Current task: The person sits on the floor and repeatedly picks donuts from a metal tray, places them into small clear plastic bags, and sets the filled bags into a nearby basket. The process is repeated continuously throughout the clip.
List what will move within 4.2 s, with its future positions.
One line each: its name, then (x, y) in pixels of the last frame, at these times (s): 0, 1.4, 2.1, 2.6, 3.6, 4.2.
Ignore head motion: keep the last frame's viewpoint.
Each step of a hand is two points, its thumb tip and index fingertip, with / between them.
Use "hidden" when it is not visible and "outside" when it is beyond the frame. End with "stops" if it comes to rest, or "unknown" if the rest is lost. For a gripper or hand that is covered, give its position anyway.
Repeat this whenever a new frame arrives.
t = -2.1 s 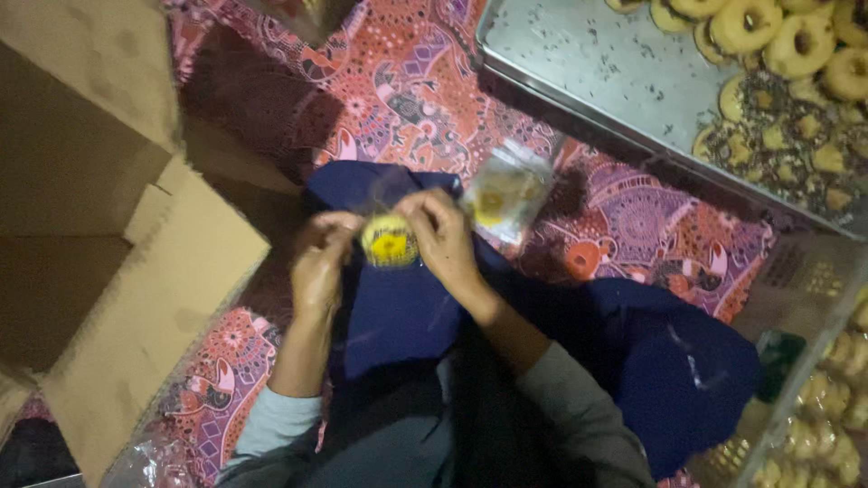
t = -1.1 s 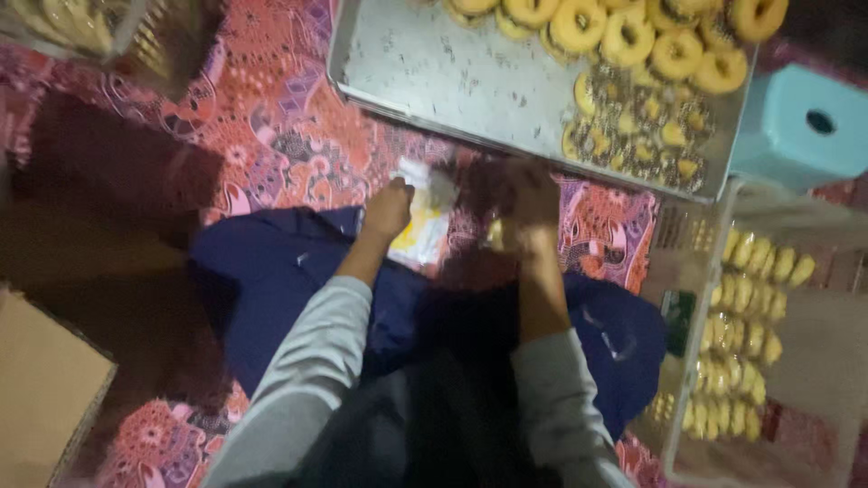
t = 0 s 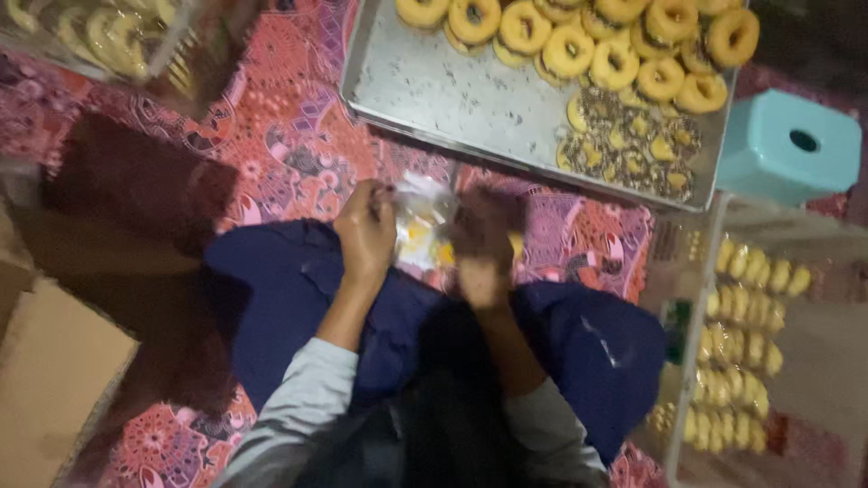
chocolate sprinkle donut: hidden (391, 192) (266, 339) (288, 341) (284, 294) (512, 232)
clear plastic bag with yellow logo: (423, 210) (355, 159) (267, 331) (290, 337) (285, 296) (505, 233)
left hand: (381, 195)/(381, 189) (316, 152)/(343, 119) (248, 306)/(265, 295) (279, 321)/(292, 308) (246, 309)/(253, 320) (466, 221)/(463, 209)
right hand: (455, 237)/(465, 208) (399, 192)/(401, 160) (285, 321)/(289, 308) (293, 270)/(287, 258) (314, 282)/(331, 290) (523, 222)/(529, 221)

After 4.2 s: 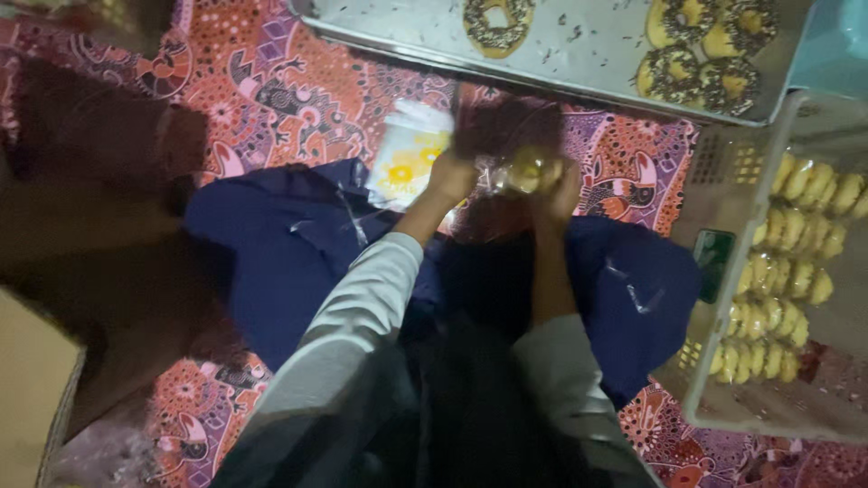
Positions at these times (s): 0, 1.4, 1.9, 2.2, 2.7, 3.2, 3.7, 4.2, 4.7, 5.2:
chocolate sprinkle donut: (532, 172) hidden hidden (519, 200) (519, 200) (519, 200) (519, 200) (519, 200) (519, 200) (537, 183)
chocolate sprinkle donut: (496, 19) (496, 19) (427, 134) (356, 122) (266, 306) (198, 394) (212, 365) (171, 334) (418, 209) (550, 171)
clear plastic bag with yellow logo: (523, 174) hidden hidden (515, 200) (515, 200) (515, 200) (515, 200) (515, 200) (515, 200) (536, 183)
clear plastic bag with yellow logo: hidden (308, 156) (282, 104) (212, 149) outside outside outside (64, 439) (414, 228) (563, 173)
left hand: (479, 162)/(476, 148) (348, 108)/(333, 97) (267, 95)/(304, 72) (293, 103)/(321, 57) (262, 289)/(272, 272) (228, 299)/(236, 283) (202, 328)/(185, 306) (200, 313)/(215, 317) (383, 231)/(378, 229) (532, 181)/(532, 165)
right hand: (545, 159)/(551, 157) (469, 75)/(472, 51) (435, 173)/(431, 105) (361, 154)/(364, 81) (292, 285)/(296, 256) (222, 323)/(180, 309) (296, 305)/(287, 273) (276, 264)/(287, 269) (439, 191)/(438, 178) (564, 170)/(569, 159)

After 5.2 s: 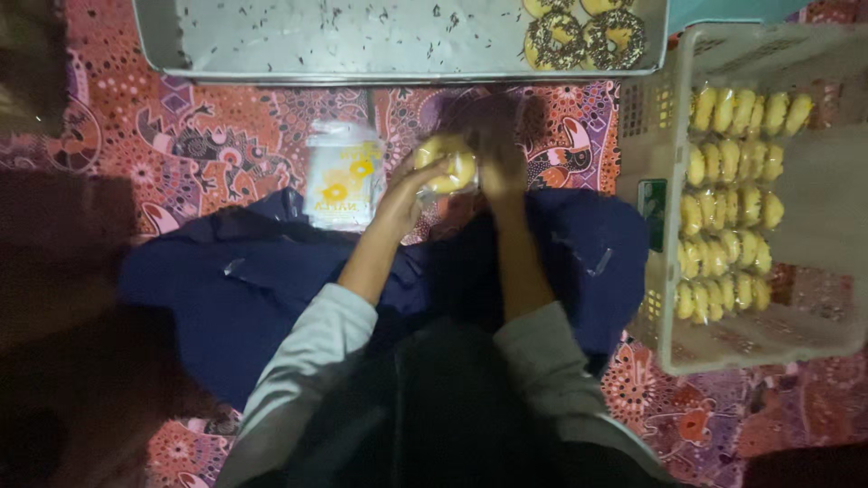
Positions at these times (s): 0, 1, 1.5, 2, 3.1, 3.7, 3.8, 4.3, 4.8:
chocolate sprinkle donut: (448, 169) (694, 89) (670, 92) stops
chocolate sprinkle donut: (443, 160) (700, 89) (654, 137) (654, 137) (654, 137) hidden hidden hidden hidden
chocolate sprinkle donut: outside outside outside outside (280, 182) (176, 338) (149, 396) (162, 407) (173, 417)
clear plastic bag with yellow logo: (448, 169) (694, 88) (670, 87) stops
clear plastic bag with yellow logo: (443, 163) (700, 88) (654, 137) (654, 137) (654, 137) hidden hidden hidden hidden
clear plastic bag with yellow logo: hidden (330, 174) (288, 180) (296, 149) (221, 166) (144, 367) (109, 422) (129, 425) (146, 428)
left hand: (442, 169)/(442, 152) (314, 165)/(314, 166) (314, 192)/(256, 151) (334, 209)/(307, 190) (178, 154)/(204, 109) (201, 331)/(193, 326) (161, 358)/(159, 354) (129, 375)/(131, 356) (133, 403)/(104, 391)
right hand: (480, 146)/(483, 134) (689, 98)/(700, 94) (329, 179)/(327, 171) (347, 190)/(339, 147) (298, 202)/(292, 146) (204, 334)/(192, 294) (179, 354)/(174, 323) (108, 390)/(45, 387) (224, 341)/(207, 316)

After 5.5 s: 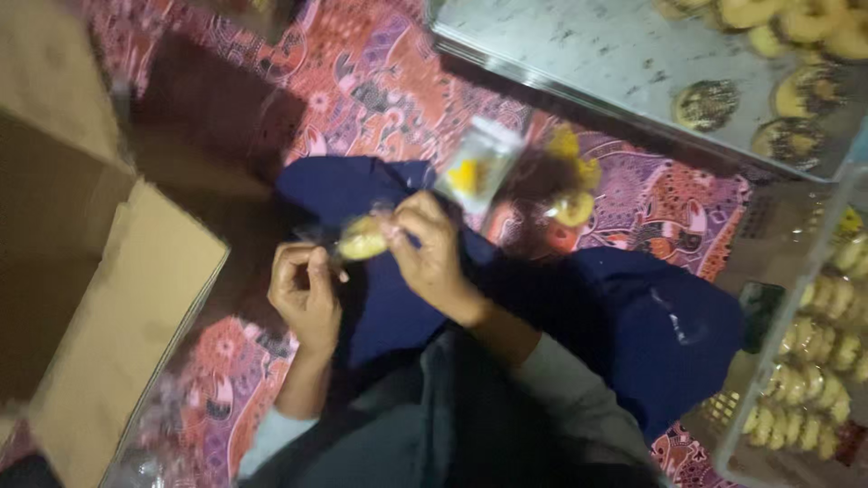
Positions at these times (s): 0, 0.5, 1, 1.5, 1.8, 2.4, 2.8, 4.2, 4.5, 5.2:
chocolate sprinkle donut: (362, 239) (570, 186) (582, 199) stops
clear plastic bag with yellow logo: (361, 239) (570, 186) (580, 198) stops
clear plastic bag with yellow logo: (572, 156) (572, 156) (532, 162) (553, 140) (564, 129) stops
clear plastic bag with yellow logo: hidden hidden hidden (497, 148) (497, 148) (497, 148) (497, 148) (497, 167) (526, 143) (520, 104)
left hand: (326, 250)/(329, 260) (528, 152)/(535, 135) (498, 131)/(495, 118) (465, 146)/(467, 126) (469, 141)/(469, 130) (470, 141)/(465, 128) (471, 140)/(469, 133) (482, 156)/(477, 151) (499, 150)/(503, 139) (507, 119)/(514, 84)
right hand: (390, 227)/(399, 228) (566, 176)/(583, 163) (531, 145)/(528, 132) (588, 160)/(592, 143) (530, 130)/(544, 110) (528, 131)/(533, 142) (529, 131)/(527, 138) (509, 170)/(513, 171) (524, 181)/(528, 157) (516, 167)/(511, 141)

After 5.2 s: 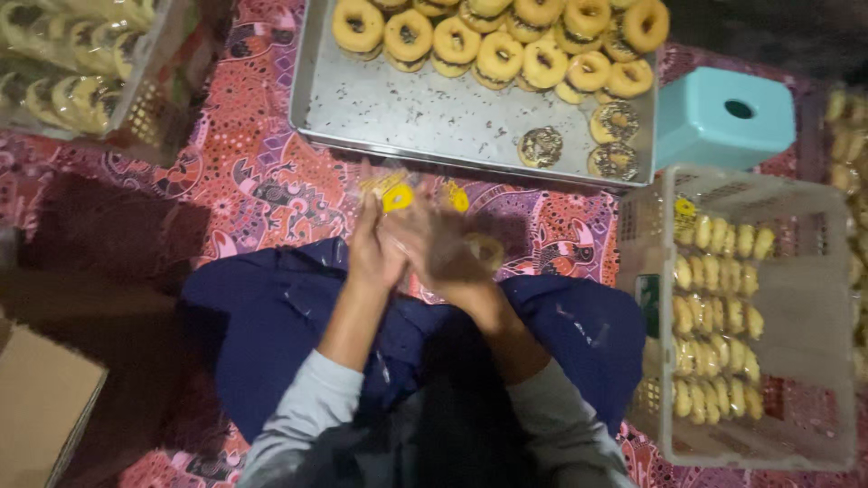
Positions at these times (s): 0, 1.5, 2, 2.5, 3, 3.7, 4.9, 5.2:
chocolate sprinkle donut: (540, 146) (357, 218) (213, 344) (203, 372) (245, 357) (245, 360) (470, 244) (474, 232)
clear plastic bag with yellow logo: (392, 194) (323, 212) (193, 350) (181, 380) (239, 350) (238, 353) (469, 244) (474, 232)
left hand: (385, 208)/(386, 178) (330, 231)/(343, 207) (228, 328)/(236, 319) (246, 335)/(252, 324) (190, 345)/(193, 326) (238, 330)/(246, 333) (475, 260)/(459, 239) (460, 255)/(465, 243)
right hand: (401, 247)/(391, 226) (366, 236)/(371, 183) (267, 318)/(266, 299) (235, 335)/(217, 319) (281, 336)/(274, 311) (303, 305)/(297, 307) (491, 238)/(511, 235) (494, 234)/(510, 221)

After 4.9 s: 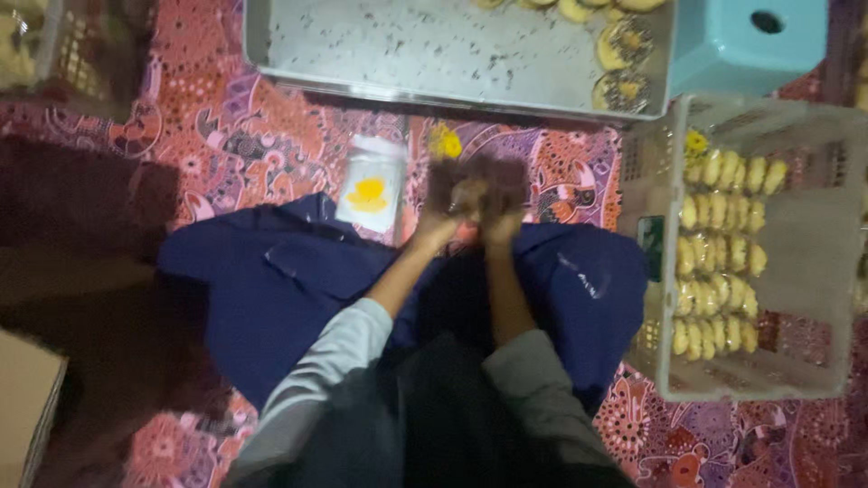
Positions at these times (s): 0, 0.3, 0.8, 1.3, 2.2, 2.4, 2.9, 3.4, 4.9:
chocolate sprinkle donut: (471, 201) (475, 192) (556, 245) (724, 241) (697, 208) stops
chocolate sprinkle donut: (468, 194) (471, 183) (561, 235) (722, 234) (693, 218) stops
clear plastic bag with yellow logo: (471, 201) (474, 192) (553, 246) (724, 241) (697, 205) stops
clear plastic bag with yellow logo: (468, 194) (471, 182) (563, 234) (722, 233) (695, 212) stops
clear plastic bag with yellow logo: (369, 187) (369, 187) (369, 187) (398, 186) (404, 160) (402, 193) (382, 208) (410, 211) (325, 170)
left hand: (474, 211)/(456, 189) (457, 206)/(463, 193) (518, 256)/(543, 224) (407, 167)/(409, 150) (375, 169)/(371, 151) (376, 168)/(375, 154) (346, 184)/(345, 166) (404, 194)/(412, 176) (283, 142)/(296, 139)
right hand: (490, 186)/(511, 182) (493, 182)/(510, 167) (596, 215)/(546, 211) (727, 227)/(754, 228) (422, 166)/(421, 163) (419, 202)/(420, 189) (390, 199)/(392, 192) (436, 187)/(436, 138) (607, 8)/(616, 3)

